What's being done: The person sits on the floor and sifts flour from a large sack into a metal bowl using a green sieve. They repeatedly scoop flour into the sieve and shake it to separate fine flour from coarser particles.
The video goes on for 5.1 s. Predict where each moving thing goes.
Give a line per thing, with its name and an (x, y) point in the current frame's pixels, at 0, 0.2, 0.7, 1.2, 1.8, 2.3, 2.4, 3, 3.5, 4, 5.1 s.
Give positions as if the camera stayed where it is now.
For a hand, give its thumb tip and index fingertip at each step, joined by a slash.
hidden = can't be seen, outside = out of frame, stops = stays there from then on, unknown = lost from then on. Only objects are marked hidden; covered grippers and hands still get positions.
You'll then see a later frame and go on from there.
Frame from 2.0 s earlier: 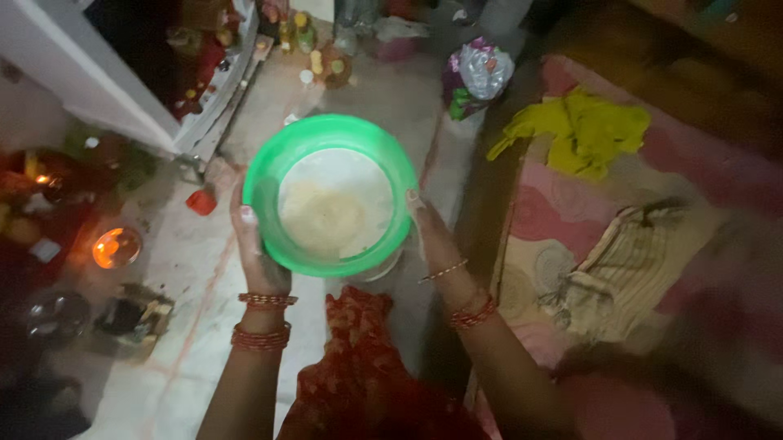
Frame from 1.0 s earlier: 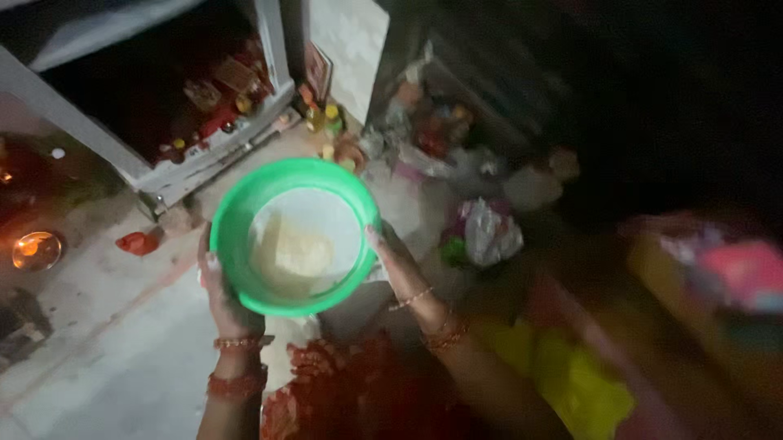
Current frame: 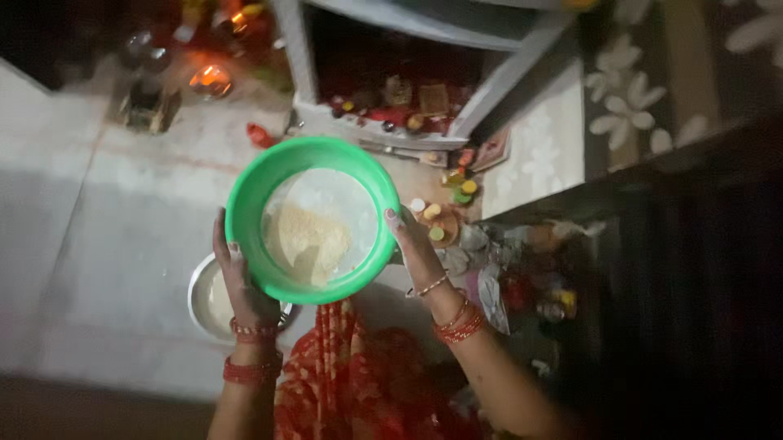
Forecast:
green plastic sieve: (313, 220) (286, 253) (230, 310) (222, 285) (233, 293) (236, 310) (232, 305) (261, 321) (232, 302) (231, 303) (235, 284)
left hand: (241, 249)/(223, 213) (221, 296)/(194, 267) (159, 351)/(157, 330) (187, 322)/(178, 316) (214, 328)/(206, 319) (223, 341)/(212, 338) (233, 352)/(224, 350) (247, 349)/(238, 347) (209, 328)/(202, 319) (213, 331)/(206, 322) (216, 329)/(208, 326)
right hand: (391, 213)/(381, 206) (359, 229)/(352, 218) (283, 279)/(290, 271) (258, 259)/(265, 249) (261, 270)/(263, 262) (267, 281)/(263, 274) (276, 283)/(273, 277) (292, 298)/(291, 294) (251, 279)/(252, 273) (250, 276)/(246, 274) (258, 270)/(258, 260)

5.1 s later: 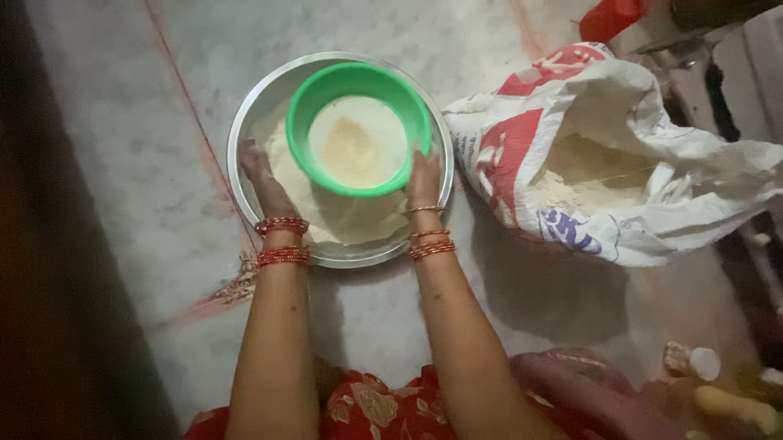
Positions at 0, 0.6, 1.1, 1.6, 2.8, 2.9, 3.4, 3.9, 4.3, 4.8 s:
green plastic sieve: (358, 130) (346, 146) (356, 151) (387, 127) (357, 145) (355, 148) (372, 145) (363, 153) (368, 143) (359, 150)
left hand: (262, 145)/(254, 131) (289, 149)/(260, 132) (292, 143)/(263, 132) (321, 176)/(273, 155) (318, 175)/(277, 141) (318, 180)/(281, 130) (294, 145)/(266, 132) (288, 147)/(271, 138) (280, 143)/(264, 131) (288, 143)/(280, 125)
right hand: (413, 153)/(423, 143) (406, 157)/(419, 151) (416, 163)/(422, 154) (441, 153)/(446, 144) (415, 162)/(421, 152) (415, 163)/(416, 152) (421, 173)/(423, 169) (416, 173)/(430, 162) (419, 166)/(429, 154) (416, 166)/(422, 155)

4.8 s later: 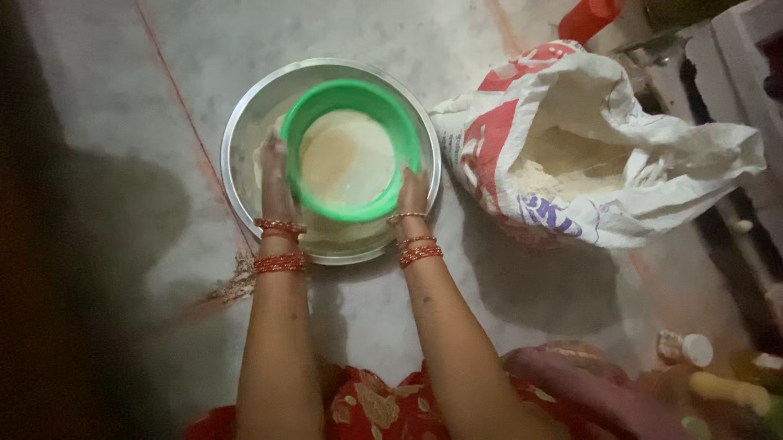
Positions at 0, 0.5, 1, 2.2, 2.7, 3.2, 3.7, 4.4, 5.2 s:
green plastic sieve: (350, 150) (349, 153) (342, 122) (347, 143) (350, 145) (345, 151) (347, 152) (348, 129) (336, 126)
left hand: (280, 142)/(272, 127) (294, 147)/(270, 122) (288, 140)/(256, 105) (253, 133)/(235, 124) (264, 129)/(247, 126) (262, 132)/(256, 129) (270, 137)/(261, 130) (251, 143)/(249, 130) (246, 136)/(248, 122)
right hand: (407, 165)/(412, 155) (404, 163)/(406, 158) (442, 52)/(463, 13) (399, 171)/(410, 161) (396, 179)/(405, 167) (400, 172)/(413, 154) (397, 181)/(410, 168) (402, 160)/(424, 129) (390, 153)/(406, 127)

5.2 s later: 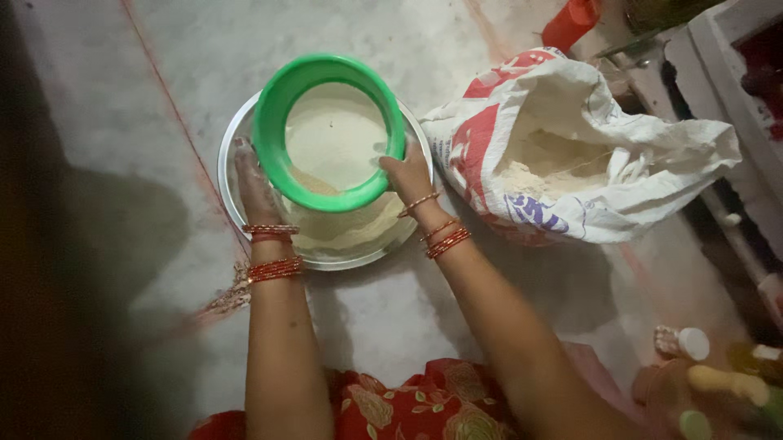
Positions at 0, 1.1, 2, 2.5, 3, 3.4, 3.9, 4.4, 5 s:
green plastic sieve: (329, 133) (436, 39) (690, 75) (607, 52) (442, 50) (438, 42) (427, 49) (418, 49) (419, 57)
left hand: (241, 144)/(243, 132) (335, 97)/(328, 65) (508, 148)/(495, 106) (389, 121)/(376, 86) (340, 125)/(328, 95) (317, 126)/(305, 105) (329, 129)/(316, 109) (333, 130)/(320, 111) (343, 131)/(327, 111)
right hand: (382, 158)/(397, 132) (505, 95)/(523, 33) (750, 134)/(762, 100) (677, 106)/(684, 61) (509, 98)/(526, 37) (507, 94)/(520, 34) (495, 98)/(506, 39) (487, 97)/(502, 39) (489, 102)/(501, 41)

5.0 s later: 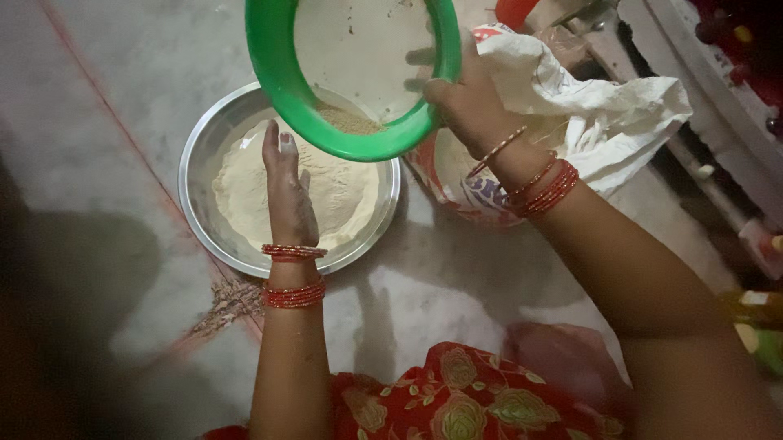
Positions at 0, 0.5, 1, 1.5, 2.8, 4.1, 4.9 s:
green plastic sieve: (352, 53) (461, 18) (558, 18) (564, 26) (389, 70) (309, 85) (317, 90)
left hand: (285, 139)/(272, 120) (309, 129)/(299, 108) (346, 131)/(335, 105) (380, 132)/(369, 105) (320, 128)/(295, 93) (264, 138)/(236, 114) (270, 141)/(241, 116)
right hand: (430, 89)/(434, 25) (537, 37)/(547, 8) (626, 51)/(646, 17) (637, 67)/(653, 20) (470, 106)/(469, 82) (477, 127)/(476, 126) (489, 109)/(480, 116)

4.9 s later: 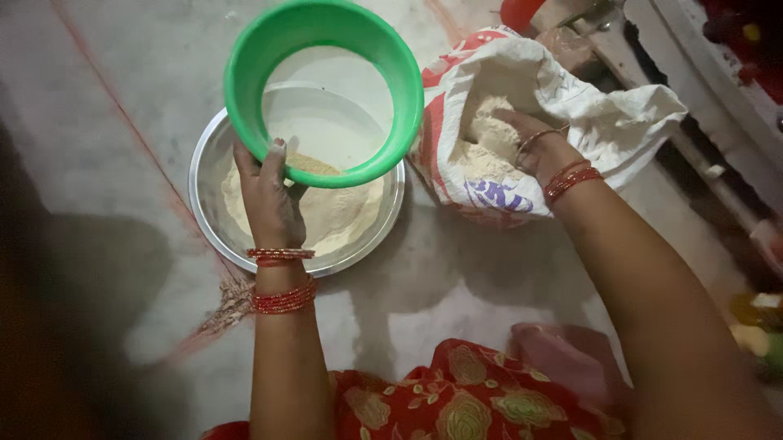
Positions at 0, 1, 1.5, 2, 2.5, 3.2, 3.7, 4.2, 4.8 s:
green plastic sieve: (324, 94) (341, 113) (343, 123) (310, 157) (269, 166) (293, 174) (277, 176) (297, 167) (300, 165)
left hand: (279, 143)/(251, 119) (298, 152)/(264, 124) (299, 163)/(268, 134) (270, 192)/(246, 167) (243, 204)/(203, 190) (233, 200)/(230, 190) (219, 202)/(230, 189) (222, 200)/(235, 188) (225, 198)/(238, 178)
right hand: (495, 111)/(486, 118) (532, 50)/(509, 56) (403, 66)/(388, 75) (290, 161)/(288, 117) (342, 166)/(344, 134) (359, 153)/(344, 148) (363, 154)/(346, 154) (364, 151)/(350, 148) (366, 143)/(349, 141)

